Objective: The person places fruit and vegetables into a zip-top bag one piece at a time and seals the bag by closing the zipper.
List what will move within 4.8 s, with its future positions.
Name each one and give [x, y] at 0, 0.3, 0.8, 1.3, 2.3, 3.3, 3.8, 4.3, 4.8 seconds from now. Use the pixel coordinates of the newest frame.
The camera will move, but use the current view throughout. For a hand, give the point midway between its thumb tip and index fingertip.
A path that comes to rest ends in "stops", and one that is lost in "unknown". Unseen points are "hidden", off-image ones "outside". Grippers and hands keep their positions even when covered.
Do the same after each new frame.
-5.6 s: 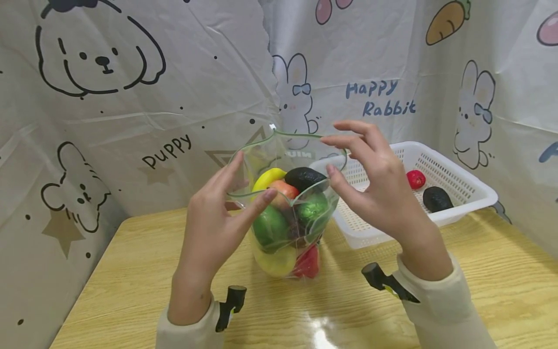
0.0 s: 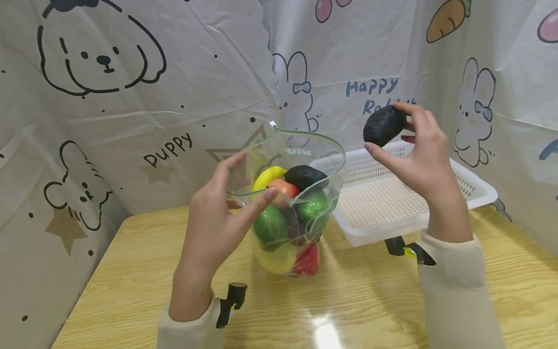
dark avocado: [385, 125] [369, 118] [322, 141] [307, 150] [294, 160] [262, 192] stops
right hand: [370, 129] [358, 125] [316, 148] [303, 158] [293, 165] [292, 166] [291, 195] [298, 185] [367, 144]

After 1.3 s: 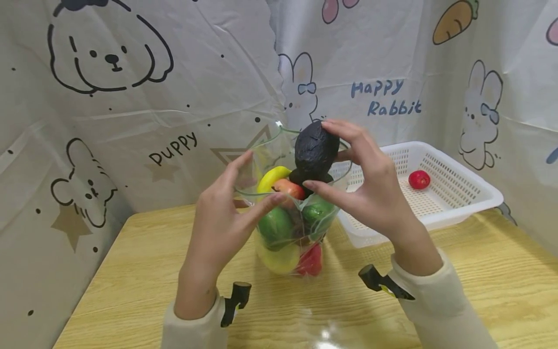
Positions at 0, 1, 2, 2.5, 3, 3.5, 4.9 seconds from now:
dark avocado: [316, 149] [304, 159] [272, 190] stops
small red fruit: [419, 179] [419, 179] [419, 179] [419, 179] [419, 179] hidden [417, 191]
right hand: [310, 158] [299, 165] [298, 166] [297, 195] [304, 184] [373, 145] [394, 192]

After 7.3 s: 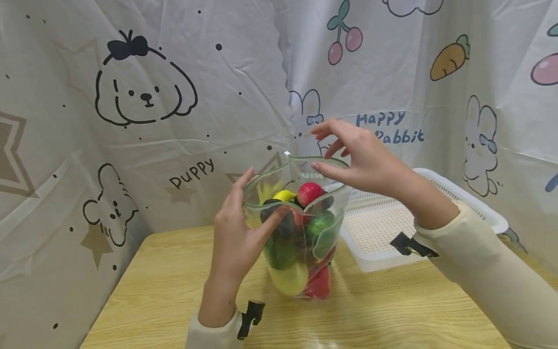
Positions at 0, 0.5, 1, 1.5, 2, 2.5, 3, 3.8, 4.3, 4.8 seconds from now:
clear zip-top bag of produce: [298, 227] [296, 227] [296, 228] [297, 228] [298, 225] [298, 226] [298, 235] [298, 239] [300, 242] [301, 243]
dark avocado: [275, 211] [275, 211] [276, 215] [286, 220] [310, 229] [320, 236] [325, 228] [330, 223] [334, 227] [336, 228]
small red fruit: [310, 195] [310, 195] [320, 199] [313, 192] [293, 188] [294, 192] [290, 203] [276, 212] [282, 216] [278, 220]
left hand: [265, 188] [264, 188] [255, 192] [257, 202] [285, 211] [281, 216] [247, 221] [234, 206] [240, 203] [241, 203]
right hand: [306, 152] [318, 161] [287, 226] [315, 208] [336, 185] [341, 193] [353, 188] [349, 173] [332, 198] [336, 198]

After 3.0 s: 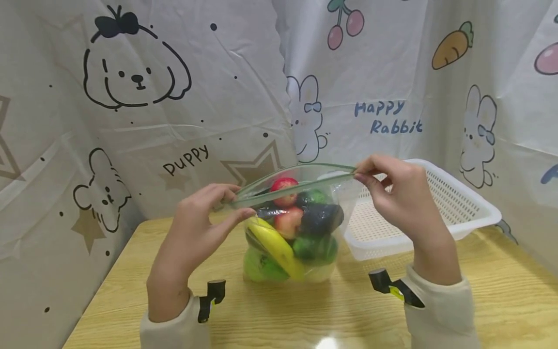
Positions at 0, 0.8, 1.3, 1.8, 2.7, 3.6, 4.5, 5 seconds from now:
clear zip-top bag of produce: [292, 225] [292, 229] [294, 231] [296, 232] [299, 242] [292, 231] [280, 230] [266, 226]
dark avocado: [320, 218] [325, 213] [329, 217] [331, 218] [353, 232] [324, 217] [313, 208] [287, 188]
small red fruit: [284, 191] [269, 200] [276, 204] [272, 209] hidden [266, 208] [242, 204] [230, 194]
left hand: [241, 210] [228, 195] [234, 192] [235, 192] [252, 210] [231, 188] [200, 181] [228, 203]
right hand: [350, 178] [346, 163] [328, 188] [332, 188] [256, 213] [309, 181] [349, 166] [297, 205]

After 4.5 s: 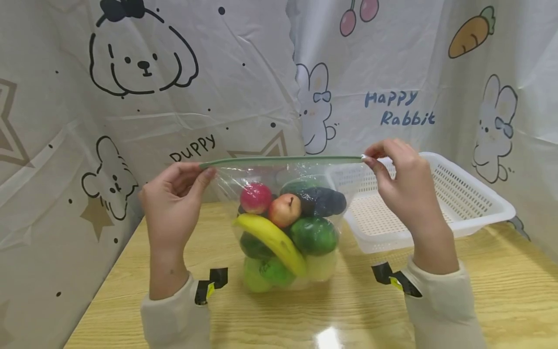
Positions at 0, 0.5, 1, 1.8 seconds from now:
clear zip-top bag of produce: [289, 223] [273, 218] [269, 223] [285, 227]
dark avocado: [323, 202] [295, 181] hidden hidden
small red fruit: [255, 198] [240, 186] [232, 194] [255, 186]
left hand: [209, 172] [236, 195] [244, 195] [273, 214]
right hand: [361, 159] [305, 198] [296, 192] [296, 216]

